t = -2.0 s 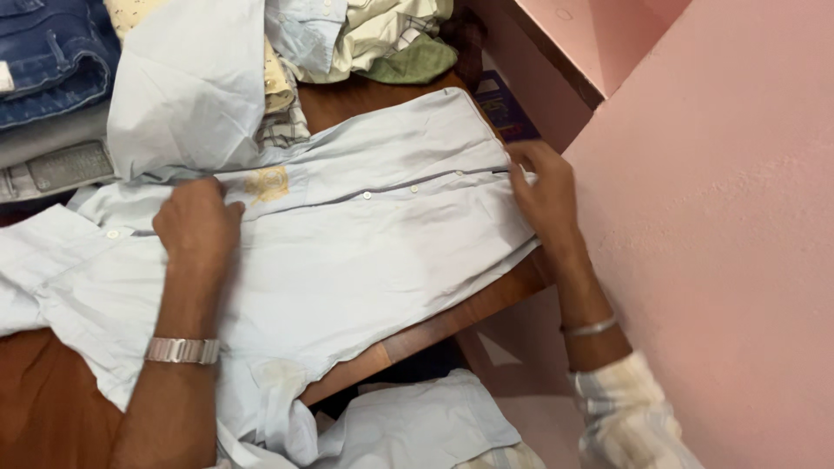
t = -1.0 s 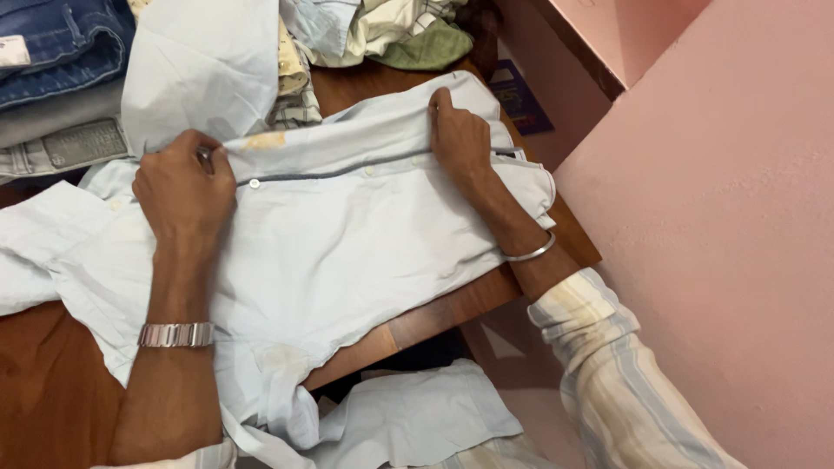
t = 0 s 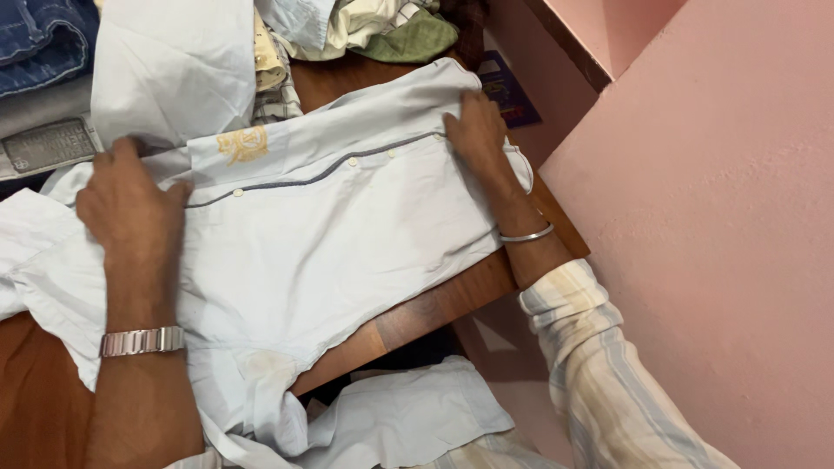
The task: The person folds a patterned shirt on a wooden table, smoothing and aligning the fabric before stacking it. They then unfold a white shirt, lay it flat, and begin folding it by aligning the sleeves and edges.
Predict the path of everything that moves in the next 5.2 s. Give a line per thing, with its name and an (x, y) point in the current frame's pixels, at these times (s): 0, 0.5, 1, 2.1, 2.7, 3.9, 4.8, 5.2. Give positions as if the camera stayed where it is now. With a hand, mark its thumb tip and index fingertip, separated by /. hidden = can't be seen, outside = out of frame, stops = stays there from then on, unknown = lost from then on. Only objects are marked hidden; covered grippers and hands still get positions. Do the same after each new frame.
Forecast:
white button-up shirt with gold emblem: (287, 232) (277, 238) (274, 241) (286, 241) (283, 241) (270, 254) (263, 236) (265, 234)
left hand: (185, 184)/(145, 154) (137, 149)/(132, 141) (134, 143)/(128, 129) (176, 151)/(160, 146) (231, 193)/(179, 151) (218, 253)/(187, 239) (179, 211)/(153, 207) (168, 210)/(151, 206)
right hand: (449, 116)/(460, 98) (474, 93)/(480, 91) (473, 92)/(474, 91) (436, 114)/(458, 89) (429, 115)/(453, 90) (451, 185)/(456, 166) (465, 142)/(468, 133) (471, 122)/(470, 111)

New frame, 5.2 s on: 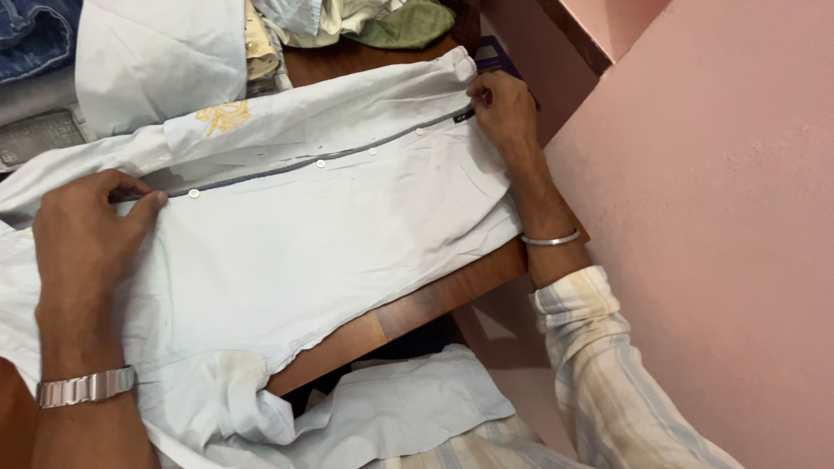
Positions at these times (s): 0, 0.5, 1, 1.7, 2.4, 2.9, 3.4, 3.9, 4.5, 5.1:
white button-up shirt with gold emblem: (258, 224) (252, 222) (255, 228) (247, 231) (236, 236) (255, 230) (255, 232) stops
left hand: (158, 201)/(140, 197) (139, 198)/(133, 193) (141, 207)/(130, 200) (129, 208)/(121, 200) (204, 189)/(192, 191) (295, 228)/(270, 193) (308, 235)/(290, 196) (323, 254)/(300, 191) stops
right hand: (469, 107)/(468, 96) (471, 78)/(467, 67) (492, 189)/(511, 165) (552, 213)/(559, 195) (275, 297)/(267, 221) (422, 187)/(449, 141) (394, 197)/(428, 145) (405, 203)/(427, 152) (394, 205)/(421, 152) (438, 197)/(468, 152)

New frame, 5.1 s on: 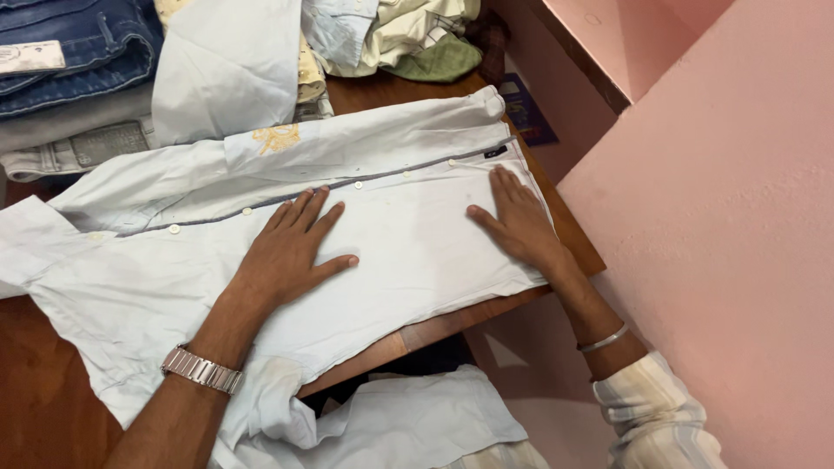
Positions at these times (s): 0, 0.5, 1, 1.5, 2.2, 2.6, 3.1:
white button-up shirt with gold emblem: (293, 240) (287, 246) (280, 242) (282, 240) (278, 247) (278, 245) (276, 239)
left hand: (354, 259)/(335, 201) (272, 308)/(204, 264) (240, 312)/(151, 280) (251, 308)/(182, 265) (217, 292)/(130, 259) (327, 305)/(273, 251) (224, 310)/(141, 281)
right hand: (467, 210)/(495, 170) (473, 210)/(502, 173) (473, 209)/(502, 173) (474, 209)/(502, 172) (469, 209)/(499, 170) (320, 306)/(327, 237) (443, 221)/(471, 175)

